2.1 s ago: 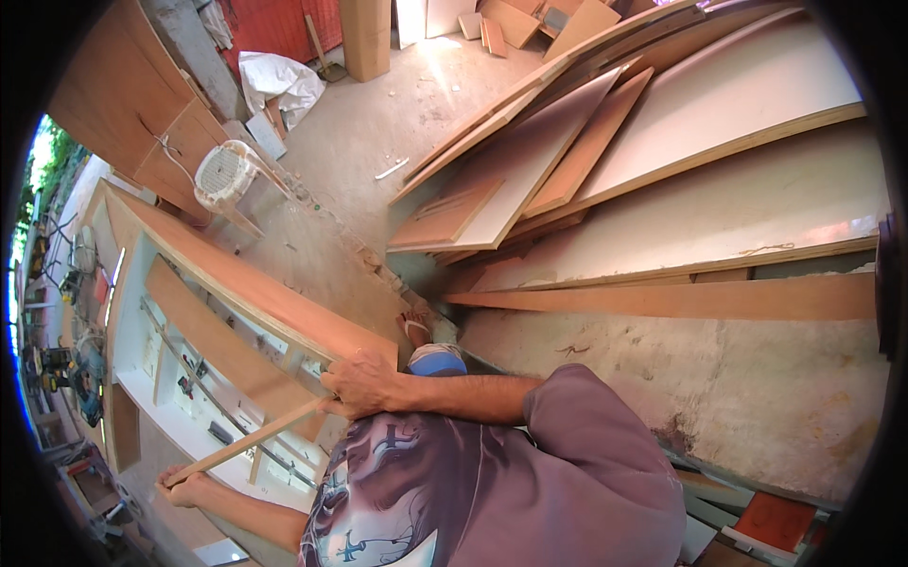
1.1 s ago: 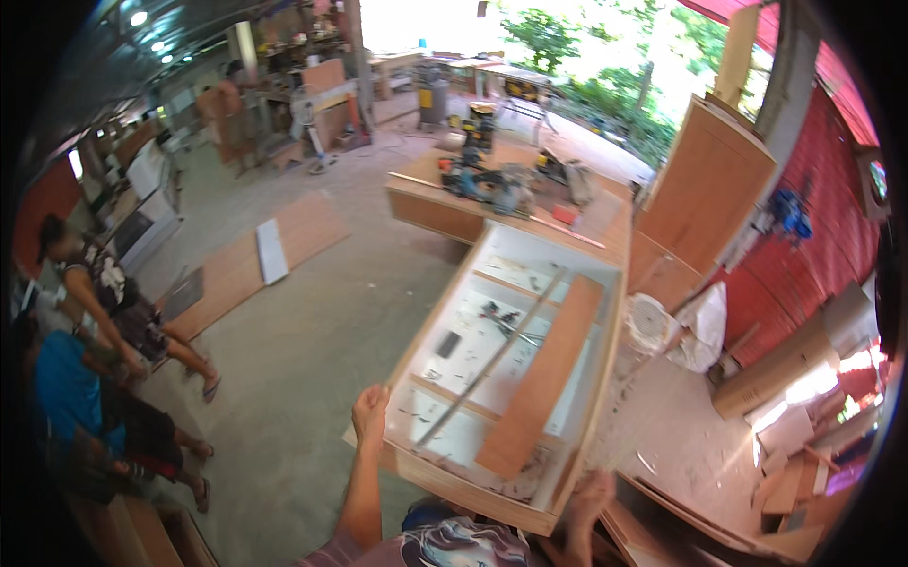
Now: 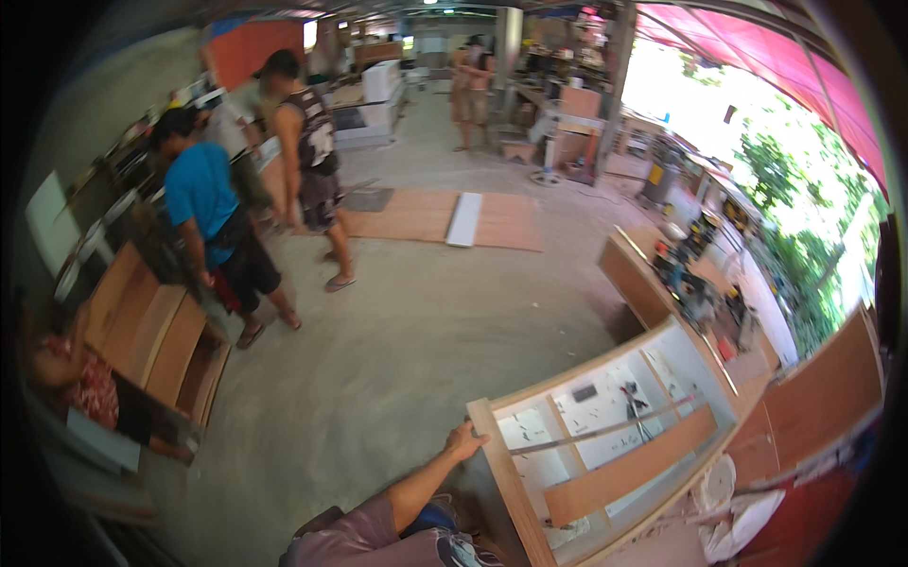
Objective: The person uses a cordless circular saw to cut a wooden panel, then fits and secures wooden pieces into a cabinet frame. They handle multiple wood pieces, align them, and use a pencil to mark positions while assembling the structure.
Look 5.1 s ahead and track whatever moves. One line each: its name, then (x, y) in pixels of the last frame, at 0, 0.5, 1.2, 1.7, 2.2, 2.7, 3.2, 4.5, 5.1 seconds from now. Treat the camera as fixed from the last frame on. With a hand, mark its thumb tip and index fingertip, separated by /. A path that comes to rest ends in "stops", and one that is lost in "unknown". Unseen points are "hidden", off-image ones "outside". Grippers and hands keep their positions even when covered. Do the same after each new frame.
left hand: (490, 437)/(477, 426) (431, 419)/(428, 414) (413, 304)/(412, 310) (437, 266)/(437, 268) (501, 223)/(500, 225) (589, 194)/(585, 197) (615, 217)/(609, 219) (697, 226)/(695, 228) (724, 248)/(721, 250)
right hand: outside (589, 450)/(590, 452) (562, 388)/(562, 393) (530, 222)/(532, 223) (575, 188)/(574, 191) (640, 200)/(639, 203) (686, 198)/(684, 201) (738, 227)/(737, 231) (762, 254)/(761, 257)

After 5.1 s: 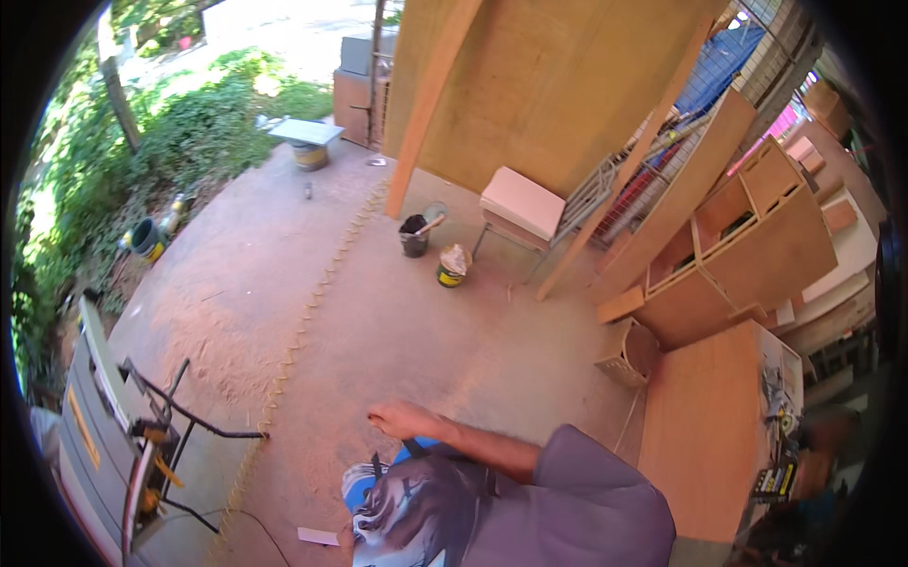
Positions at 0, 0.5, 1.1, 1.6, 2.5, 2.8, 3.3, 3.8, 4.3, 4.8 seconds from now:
left hand: (351, 519)/(357, 521) (295, 456)/(301, 457) (210, 367)/(216, 375) (187, 344)/(193, 349) (106, 351)/(113, 352) (104, 364)/(110, 362) (95, 404)/(100, 399) unknown
right hand: (370, 423)/(374, 420) (266, 311)/(266, 314) (183, 265)/(189, 267) (133, 232)/(137, 234) (115, 279)/(119, 271) (93, 321)/(96, 316) (62, 394)/(68, 390) (64, 418)/(68, 412) unknown

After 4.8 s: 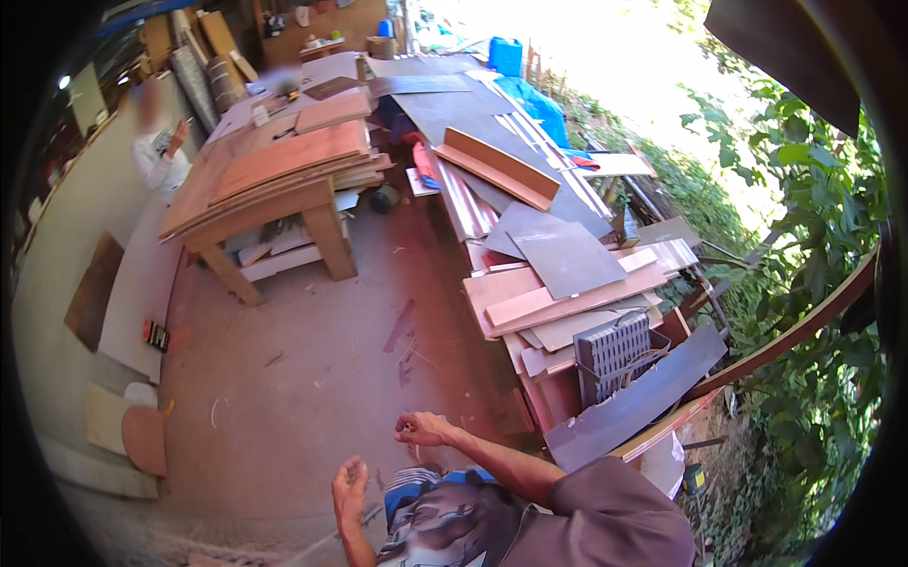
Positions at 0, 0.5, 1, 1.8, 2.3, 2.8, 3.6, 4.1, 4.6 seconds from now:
long narrow pale plywood strip: (570, 289) (570, 289) (575, 288) (589, 292) (603, 263) (632, 243) (633, 246) (568, 285) (583, 292)
left hand: (365, 466)/(359, 458) (335, 354)/(334, 353) (357, 281)/(357, 285) (387, 243)/(389, 248) (409, 235)/(411, 240) (439, 224)/(445, 226) (436, 226)/(443, 228) (424, 236)/(427, 240) (432, 257)/(434, 263)
right hand: (396, 438)/(401, 430) (390, 337)/(396, 339) (526, 306)/(552, 330) (568, 320)/(556, 312) (606, 278)/(581, 258) (645, 241)/(620, 230) (641, 240)/(623, 231) (542, 301)/(541, 313) (553, 315)/(558, 324)

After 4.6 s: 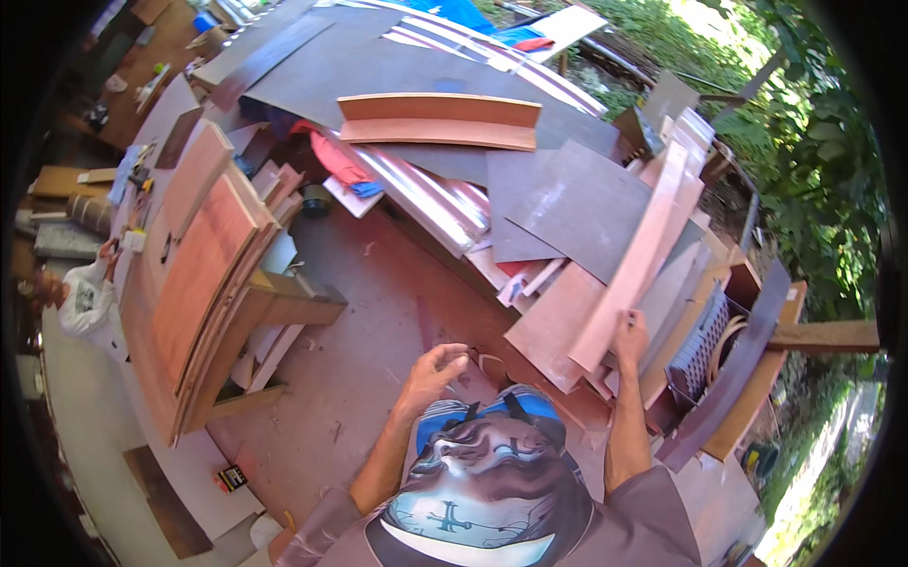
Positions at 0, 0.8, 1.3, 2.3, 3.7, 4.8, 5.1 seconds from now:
left hand: (463, 362)/(464, 351) (385, 395)/(382, 391) (409, 394)/(406, 386) (474, 505)/(481, 496) (536, 512)/(537, 504) (446, 448)/(441, 443) (492, 410)/(490, 407)
right hand: (617, 312)/(622, 313) (529, 441)/(531, 446) (471, 491)/(468, 490) (378, 503)/(374, 492) (401, 455)/(400, 438) (510, 527)/(507, 526) (534, 517)/(531, 518)

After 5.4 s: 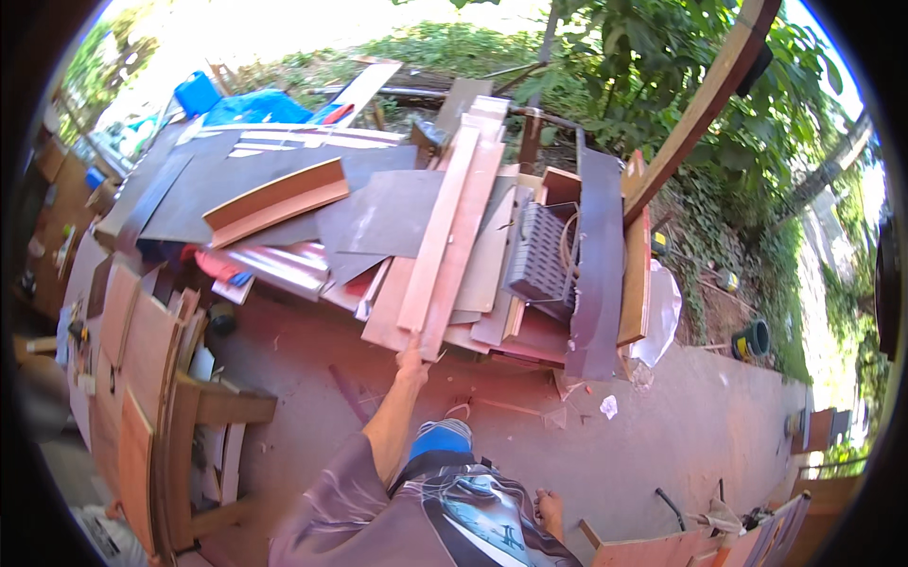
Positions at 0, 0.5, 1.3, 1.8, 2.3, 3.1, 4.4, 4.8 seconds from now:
long narrow pale plywood strip: (438, 228) (427, 211) (403, 197) (408, 202) (409, 224) (409, 224) (401, 204) (397, 198)
wide pinkish plywood board: (460, 235) (441, 228) (416, 217) (421, 227) (427, 256) (427, 256) (418, 215) (413, 196)
white-faced plywood strip: hidden (445, 269) (455, 241) (482, 278) (483, 435) (424, 459) (451, 346) (454, 303)
gray square laminate sheet: (392, 213) (387, 202) (379, 197) (381, 202) (391, 230) hidden hidden hidden
left hand: (412, 331)/(420, 339) (356, 316)/(370, 328) (320, 295)/(331, 302) (339, 308)/(350, 316) (416, 352)/(429, 373) (436, 435)/(467, 432) (328, 274)/(349, 283) (311, 246)/(322, 249)
right hand: (538, 488)/(537, 493) (542, 465)/(540, 470) (415, 335)/(428, 341) (457, 393)/(468, 397) (471, 552)/(488, 559) outside (435, 476)/(437, 486) (431, 410)/(434, 424)

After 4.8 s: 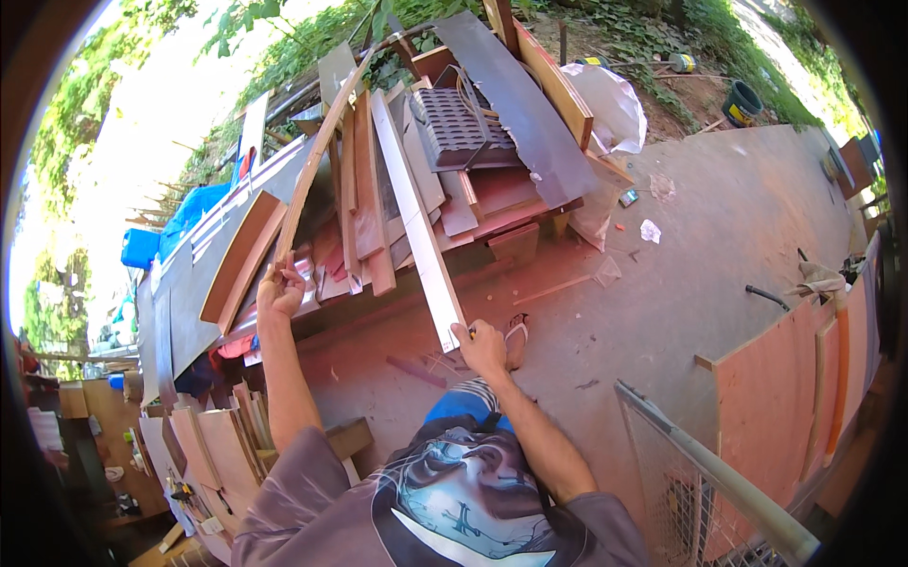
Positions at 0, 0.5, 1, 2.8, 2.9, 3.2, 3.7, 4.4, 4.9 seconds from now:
long narrow pale plywood strip: (308, 176) (300, 174) (282, 153) (275, 157) (275, 157) (276, 163) (294, 166) (305, 165) (305, 165)
wide pinkish plywood board: (311, 163) (310, 178) (292, 168) (274, 153) (274, 154) (279, 161) (349, 184) (359, 180) (359, 180)
white-faced plywood strip: (413, 220) (403, 213) (407, 189) stops
reddish-brown plywood strip: (367, 184) (367, 184) (328, 159) (333, 153) (332, 153) (333, 145) (310, 194) (448, 215) (524, 176)
left hand: (269, 264)/(278, 259) (276, 268)/(289, 266) (253, 278)/(268, 270) (220, 243)/(227, 236) (220, 243)/(227, 236) (227, 239)/(238, 231) (321, 271)/(339, 271) (417, 127)/(439, 118) (447, 103)/(481, 91)
right hand: (453, 326)/(469, 338) (436, 326)/(455, 331) (357, 219)/(367, 219) (356, 199)/(368, 201) (355, 198)/(367, 201) (374, 173)/(388, 177) (439, 234)/(423, 237) (523, 318)/(454, 333) (608, 310)/(512, 286)

